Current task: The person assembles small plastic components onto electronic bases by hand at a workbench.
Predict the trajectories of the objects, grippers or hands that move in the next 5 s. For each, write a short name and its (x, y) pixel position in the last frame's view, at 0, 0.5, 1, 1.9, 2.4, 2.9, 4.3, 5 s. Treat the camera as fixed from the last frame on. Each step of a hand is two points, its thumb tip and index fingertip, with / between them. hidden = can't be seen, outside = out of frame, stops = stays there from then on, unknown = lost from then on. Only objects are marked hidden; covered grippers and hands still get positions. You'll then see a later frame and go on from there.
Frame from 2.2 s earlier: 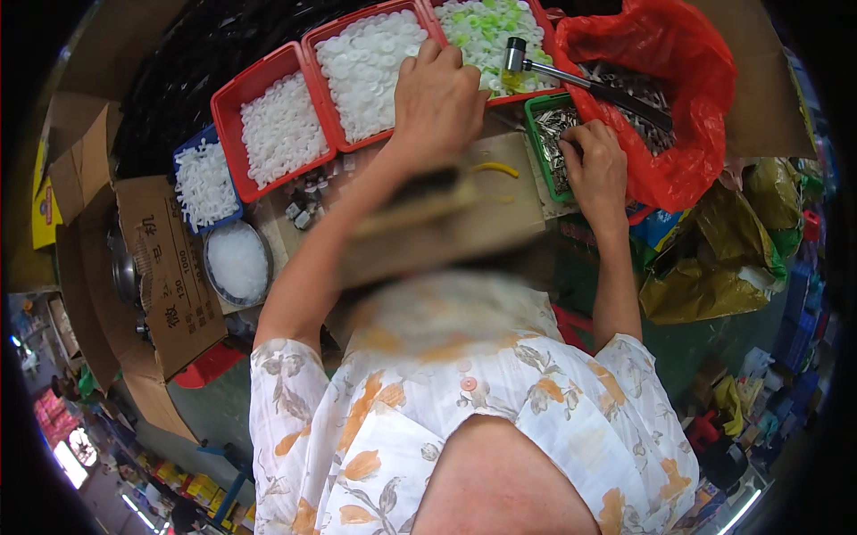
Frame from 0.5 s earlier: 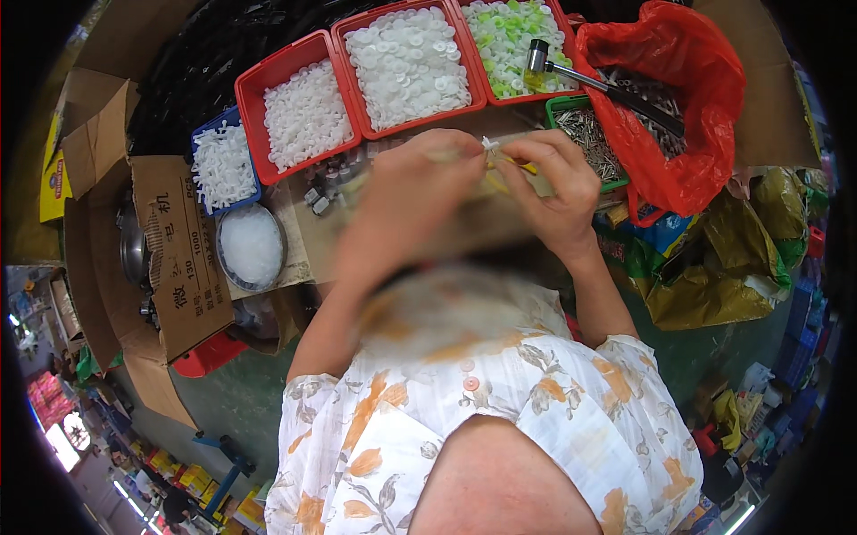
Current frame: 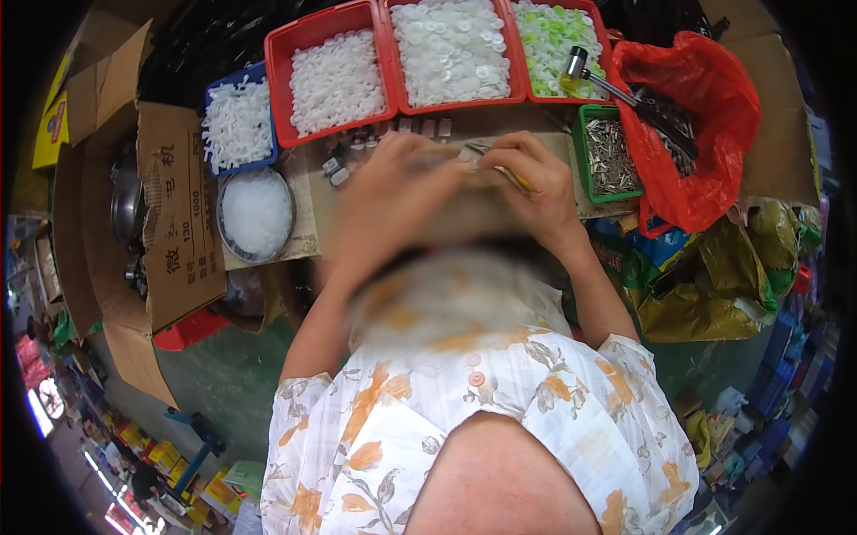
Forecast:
cream rectangular assembly jig: (440, 186) (440, 186) (461, 177) stops
white plastic rod: hidden hidden hidden hidden (242, 95) (261, 105) (278, 174) (432, 162)
small flat metal piece: hidden hidden hidden hidden hidden hidden (547, 132) (471, 171)
left hand: (458, 187)/(447, 151) (436, 219)/(450, 194) (426, 206)/(433, 192) (256, 107)/(247, 100) (250, 88)/(247, 88) (265, 117)/(265, 100) (266, 190)/(261, 180) (407, 174)/(406, 166)
right hand: (487, 172)/(490, 160) (461, 190)/(461, 183) (484, 183)/(486, 168) (672, 102)/(671, 94) (687, 112)/(687, 105) (673, 110)/(673, 101) (550, 140)/(547, 123) (489, 183)/(480, 170)

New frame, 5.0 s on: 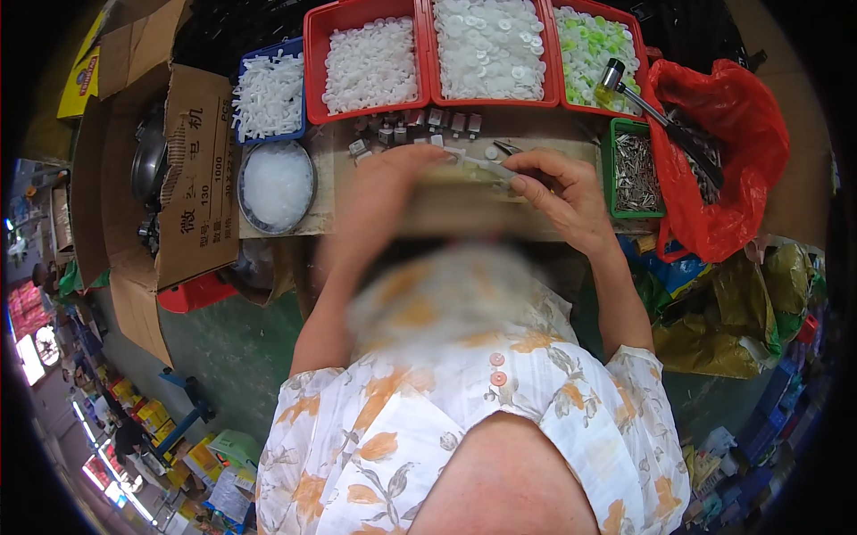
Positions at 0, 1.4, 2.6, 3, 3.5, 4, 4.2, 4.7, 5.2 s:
black plastic housing cover: hidden hidden hidden (588, 29) (480, 112) (488, 178) (482, 180) (496, 175) (496, 175)
white plastic rod: (459, 155) (481, 175) hidden hidden hidden hidden hidden hidden hidden
left hand: (433, 164)/(433, 156) (464, 194)/(460, 171) (481, 183)/(476, 168) (478, 137)/(480, 128) (453, 137)/(462, 123) (427, 139)/(429, 125) (424, 149)/(422, 135) (444, 189)/(447, 153) (471, 219)/(463, 165)
right hand: (513, 182)/(506, 169) (527, 181)/(526, 172) (645, 10)/(635, 0) (582, 45)/(566, 12) (509, 163)/(493, 122) (498, 195)/(497, 166) (492, 197)/(489, 169) (573, 126)/(580, 103) (656, 113)/(663, 104)

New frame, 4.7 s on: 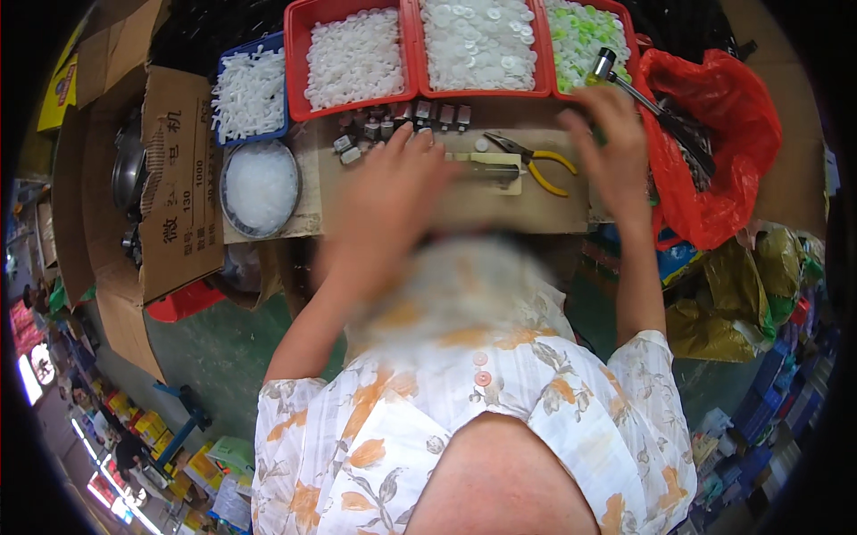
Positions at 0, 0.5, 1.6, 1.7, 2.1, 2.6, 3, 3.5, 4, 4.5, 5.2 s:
small mallet with black grip: (652, 107) (656, 107) (549, 195) (549, 190) (482, 177) (514, 189) (547, 187) (626, 101) (634, 112) stops
yellow-handled pliers: (529, 156) (529, 156) (529, 156) (529, 156) (529, 156) (529, 156) (529, 156) (529, 156) (535, 157) (546, 160) (520, 196)
black plastic housing base: (487, 170) (487, 170) (487, 170) (487, 170) (487, 170) (487, 170) (487, 170) (487, 170) (479, 157) (469, 143) (464, 179)
black plastic housing cover: (487, 167) (487, 167) (487, 167) (487, 167) (487, 167) (487, 167) (487, 167) (487, 167) (481, 154) (473, 140) (466, 176)
left hand: (437, 184)/(439, 147) (463, 214)/(455, 159) (469, 209)/(455, 156) (465, 213)/(454, 159) (480, 233)/(468, 185) (446, 216)/(443, 179) (450, 210)/(449, 172) (464, 211)/(465, 175) (454, 183)/(467, 152) (458, 186)/(457, 151) (465, 180)/(460, 190)
right hand: (569, 118)/(576, 94) (650, 105)/(657, 96) (555, 205)/(549, 172) (557, 201)/(545, 165) (508, 187)/(476, 151) (526, 194)/(513, 161) (551, 197)/(541, 161) (627, 111)/(630, 86) (553, 176)/(562, 163) (561, 180)/(556, 172) (539, 205)/(529, 194)

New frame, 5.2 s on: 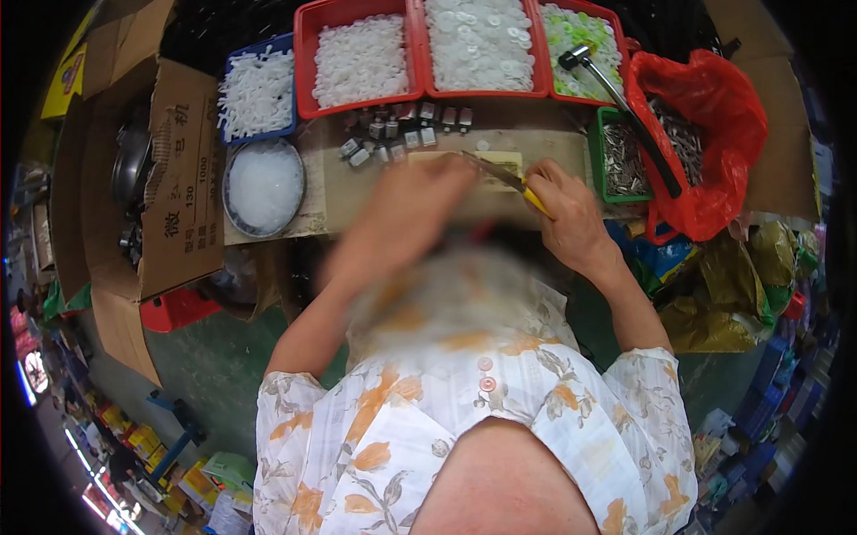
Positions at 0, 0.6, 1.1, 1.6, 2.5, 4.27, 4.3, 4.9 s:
yellow-handled pliers: (522, 189) (511, 199) (503, 216) (540, 147) (532, 138) stops
black plastic housing base: (467, 174) (462, 212) (464, 217) hidden hidden hidden hidden hidden
black plastic housing cover: (469, 171) (461, 210) (464, 214) hidden hidden hidden hidden hidden
left hand: (468, 175)/(463, 187) (451, 219)/(459, 193) (444, 223)/(445, 195) (326, 268)/(315, 259) (370, 178)/(365, 158) (417, 184)/(413, 160) (419, 184)/(416, 160) (426, 184)/(427, 162)
right hand: (539, 200)/(529, 189) (527, 221)/(507, 196) (511, 236)/(505, 222) (560, 173)/(554, 149) outside (482, 186)/(465, 170) (481, 184)/(463, 170) (475, 181)/(463, 162)

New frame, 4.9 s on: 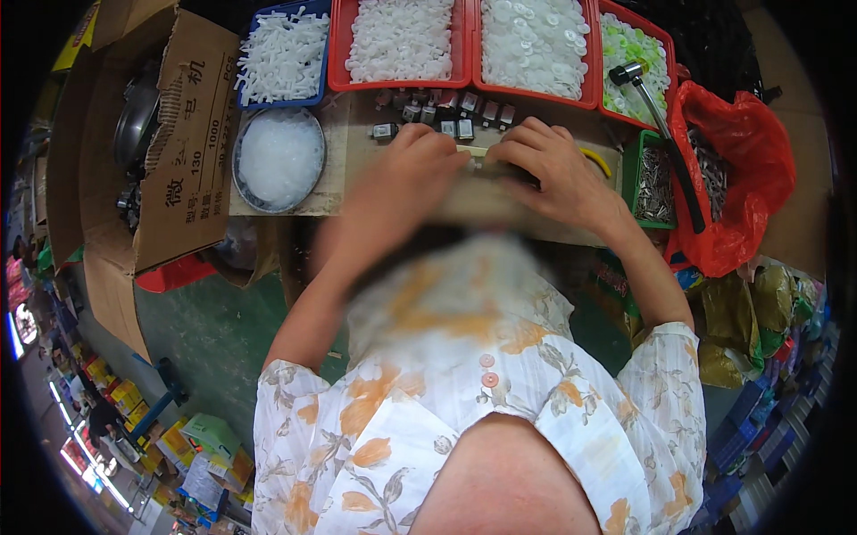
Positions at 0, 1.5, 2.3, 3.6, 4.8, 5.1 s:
black plastic housing base: (490, 169) (545, 167) stops
small white plastic gear: hidden (445, 69) (527, 173) (513, 179) (483, 166) hidden
thin metal pin: hidden (645, 177) (550, 173) (520, 173) hidden hidden
left hand: (454, 178)/(459, 155) (440, 68)/(435, 59) (518, 193)/(515, 183) (505, 206)/(508, 174) (469, 199)/(477, 177) (472, 184)/(469, 166)
right hand: (507, 183)/(498, 161) (647, 182)/(651, 179) (554, 179)/(558, 170) (525, 191)/(530, 182) (500, 171)/(504, 161) (641, 176)/(643, 168)

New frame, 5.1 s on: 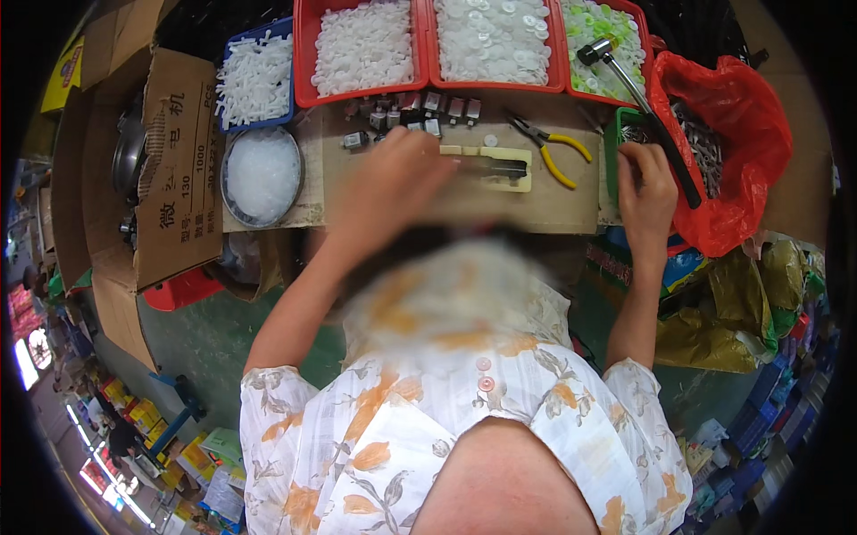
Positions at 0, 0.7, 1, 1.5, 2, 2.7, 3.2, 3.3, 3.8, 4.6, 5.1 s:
flat white plastic gear: hidden hidden (499, 52) (532, 130) (530, 146) (516, 137) (491, 146) (487, 153) hidden hidden hidden
thin metal pin: hidden hidden (640, 159) (545, 138) (536, 147) (518, 139) (496, 142) (493, 146) hidden hidden hidden
left hand: (446, 183)/(441, 164) (466, 45)/(469, 36) (490, 57)/(491, 48) (523, 131)/(528, 128) (515, 137)/(520, 138) (493, 138)/(496, 139) (487, 171)/(483, 137) (480, 177)/(481, 140) (454, 202)/(460, 180) (456, 194)/(464, 175) (590, 84)/(584, 79)
right hand: (624, 158)/(625, 149) (633, 163)/(634, 158) (643, 164)/(647, 160) (549, 148)/(556, 139) (544, 153)/(547, 144) (520, 147)/(528, 134) (507, 161)/(508, 149) (505, 165)/(505, 153) (480, 170)/(481, 164) (594, 156)/(599, 145) (635, 168)/(637, 163)

